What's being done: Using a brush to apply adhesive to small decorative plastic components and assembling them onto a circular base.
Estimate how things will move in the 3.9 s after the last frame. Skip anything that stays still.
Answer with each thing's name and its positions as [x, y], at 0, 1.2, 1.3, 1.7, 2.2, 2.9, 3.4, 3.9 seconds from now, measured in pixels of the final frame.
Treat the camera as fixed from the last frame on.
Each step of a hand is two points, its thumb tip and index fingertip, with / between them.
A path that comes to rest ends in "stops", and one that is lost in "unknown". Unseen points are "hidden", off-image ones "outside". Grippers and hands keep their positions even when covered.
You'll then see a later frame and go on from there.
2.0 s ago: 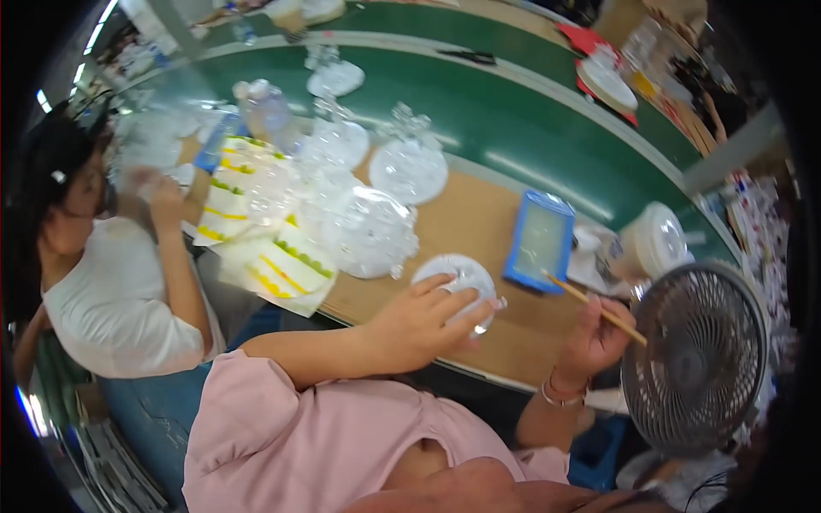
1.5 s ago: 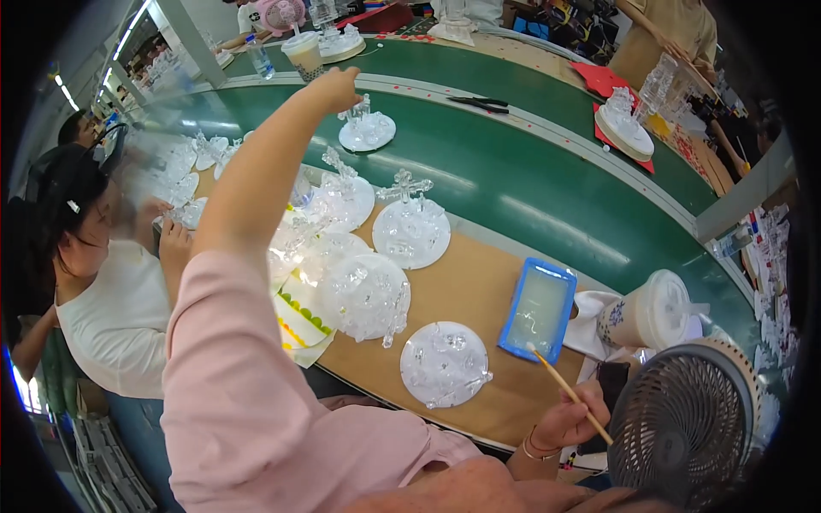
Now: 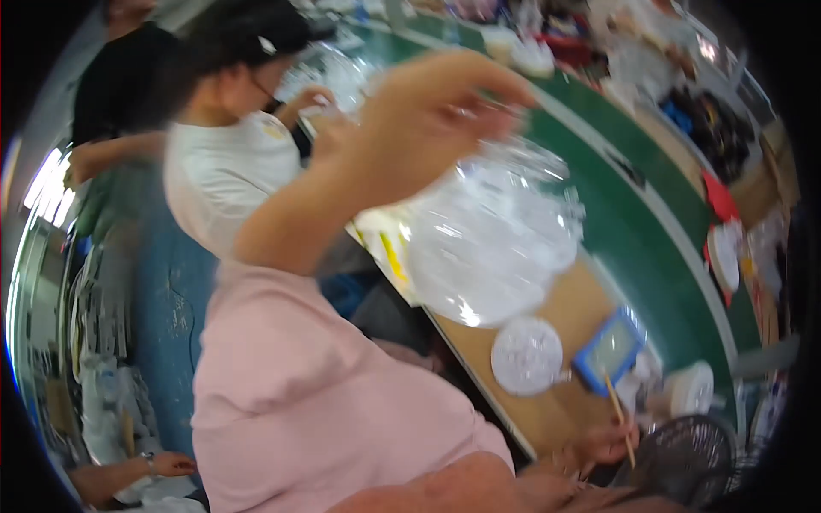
wooden-handled glue brush: [618, 413] [624, 421] [622, 408] [617, 404] [586, 433] [570, 417] stops
clear cross ornament on round white base: [488, 241] [435, 257] stops
left hand: [506, 120]/[524, 98] [442, 325]/[454, 320] [461, 373]/[476, 369] [503, 395]/[533, 375] [500, 399]/[530, 372] [504, 377]/[527, 366] [502, 381]/[523, 370] [499, 380]/[513, 373]
right hand: [629, 428]/[630, 420] [633, 428]/[632, 430] [629, 406]/[630, 408] [619, 400]/[621, 402] [587, 447]/[596, 440] [574, 419]/[575, 416] [567, 421]/[569, 416] [571, 421]/[568, 420]

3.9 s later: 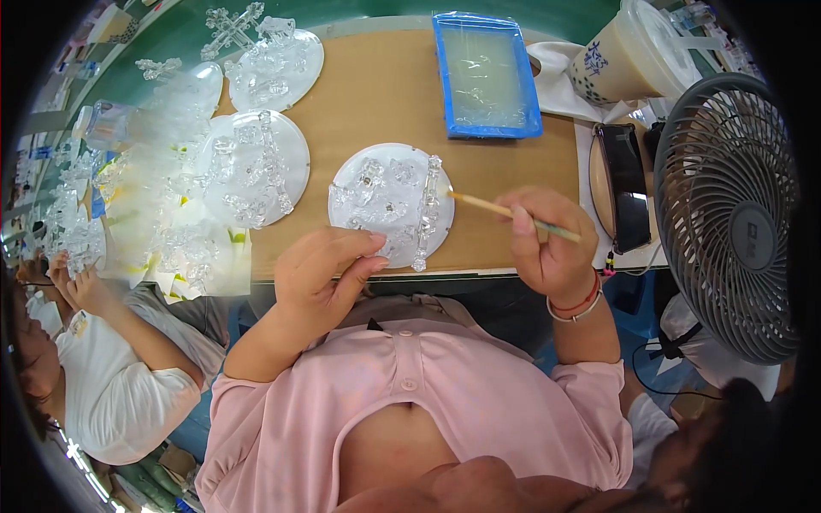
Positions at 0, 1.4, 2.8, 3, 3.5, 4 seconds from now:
wooden-handled glue brush: [513, 214] [509, 289] [515, 268] [550, 272] [556, 231] [558, 221]
clear cross ornament on round white base: [391, 205] [399, 209] hidden [415, 207] outside outside
left hand: [377, 259]/[377, 241] [413, 265]/[403, 254] [414, 226]/[437, 201] [378, 217]/[384, 201] outside outside
right hand: [518, 207]/[514, 209] [508, 277]/[511, 274] [519, 259]/[523, 258] [583, 303]/[580, 281] [577, 284]/[592, 269] [581, 284]/[590, 254]

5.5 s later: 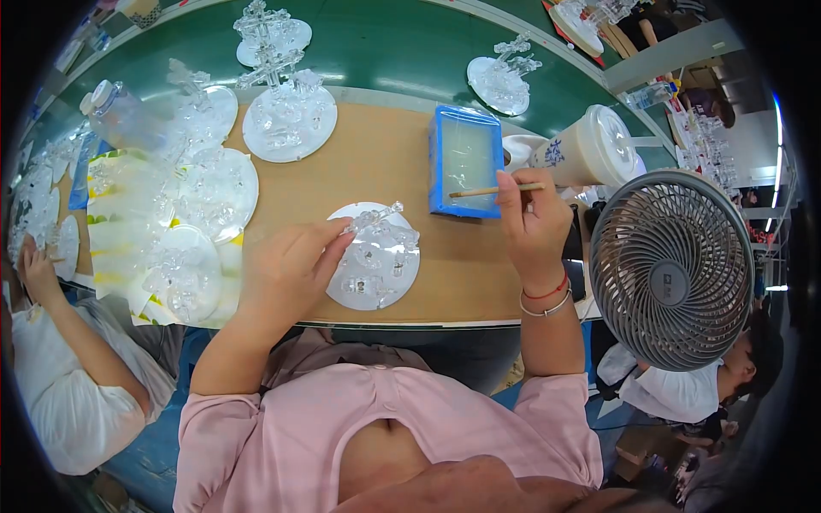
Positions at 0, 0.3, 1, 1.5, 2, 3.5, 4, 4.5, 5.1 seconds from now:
wooden-handled glue brush: [498, 190] [499, 190] [463, 306] [438, 287] [430, 294] [374, 295] [399, 264] [405, 267] [444, 277]
right hand: [500, 177]/[508, 181] [504, 173]/[513, 184] [483, 327]/[494, 307] [443, 285]/[450, 285] [442, 299]/[449, 296] [388, 325]/[390, 318] [398, 270]/[395, 261] [402, 278]/[402, 265] [449, 283]/[450, 276]

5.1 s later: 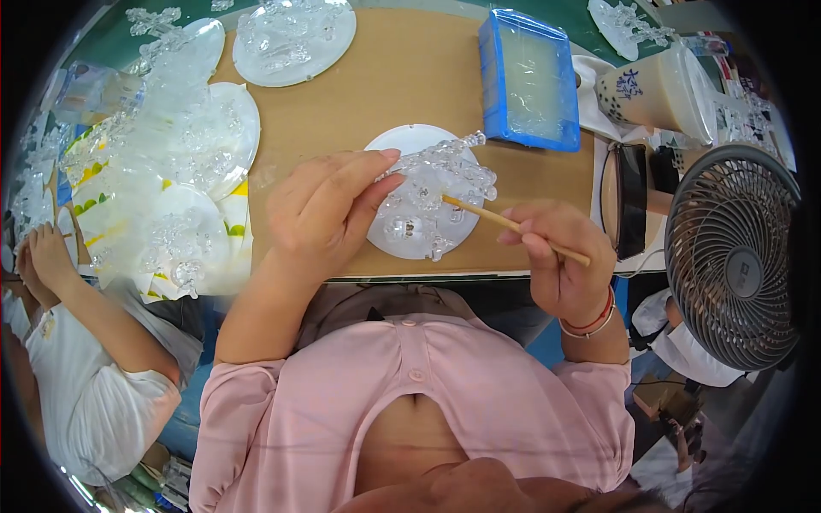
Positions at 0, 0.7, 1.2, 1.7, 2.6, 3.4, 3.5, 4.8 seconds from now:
wooden-handled glue brush: [516, 227] [558, 198] [555, 227] [537, 217] [516, 235] [527, 250] [524, 251] [531, 257]
clear cross ornament on round white base: [422, 191] [431, 191] [432, 192] [411, 191] [415, 183] [418, 183] [420, 186] [405, 186]
left hand: [385, 174]/[386, 154] [379, 174]/[379, 155] [377, 170]/[372, 148] [343, 183]/[333, 167] [348, 173]/[339, 162] [367, 206]/[338, 107] [370, 214]/[345, 92] [421, 259]/[360, 168]
right hand: [523, 235]/[522, 225] [573, 198]/[561, 187] [567, 238]/[557, 224] [555, 235]/[546, 226] [535, 247]/[526, 236] [548, 248]/[545, 238] [546, 250]/[543, 240] [554, 263]/[550, 256]

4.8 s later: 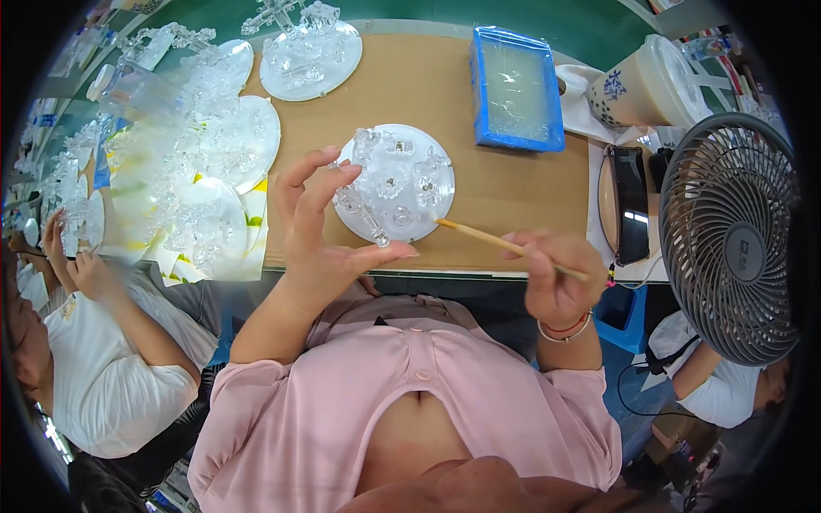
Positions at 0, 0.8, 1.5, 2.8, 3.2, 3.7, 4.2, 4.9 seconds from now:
wooden-handled glue brush: [511, 248] [573, 146] [497, 233] [511, 241] [514, 248] [502, 258] [545, 255] [608, 166]
clear cross ornament on round white base: [394, 183] [393, 171] [395, 171] [380, 195] [390, 196] [398, 200] [400, 196] [414, 174]
left hand: [411, 253]/[353, 165] [407, 238]/[329, 141] [410, 242]/[329, 141] [369, 224]/[362, 168] [370, 224]/[379, 177] [401, 243]/[391, 177] [371, 221]/[383, 197] outside
right hand: [533, 252]/[530, 247] [583, 139]/[586, 140] [517, 233]/[519, 233] [534, 238]/[530, 238] [537, 243]/[532, 243] [523, 256]/[520, 254] [578, 258]/[569, 252] [632, 162]/[628, 164]

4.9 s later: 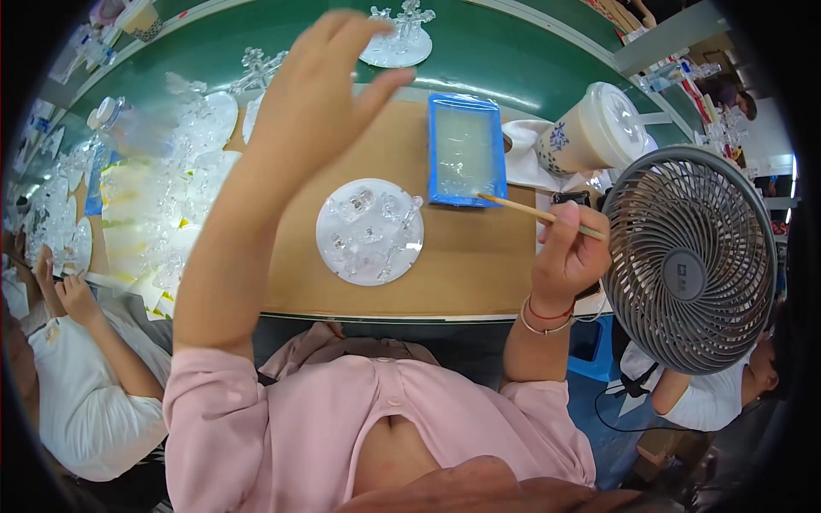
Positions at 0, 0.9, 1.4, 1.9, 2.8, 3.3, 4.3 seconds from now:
wooden-handled glue brush: [543, 215] [525, 198] [532, 208] [465, 254] [469, 253] [461, 289] [515, 261]
clear cross ornament on round white base: [369, 231] [369, 231] [369, 231] [368, 235] [368, 248] [377, 252] [376, 248]
clear cross ornament on round white base: [396, 42] [370, 106] [354, 140] stops
left hand: [394, 73]/[384, 32] [354, 95]/[365, 74] [350, 207]/[360, 151] [350, 288]/[353, 247] [361, 291]/[359, 277] [369, 299]/[370, 282] [372, 302]/[375, 286]
right hand: [565, 209]/[562, 211] [541, 184]/[540, 192] [549, 197]/[548, 203] [482, 251]/[480, 248] [487, 253]/[479, 253] [467, 288]/[466, 289] [538, 280]/[552, 259]

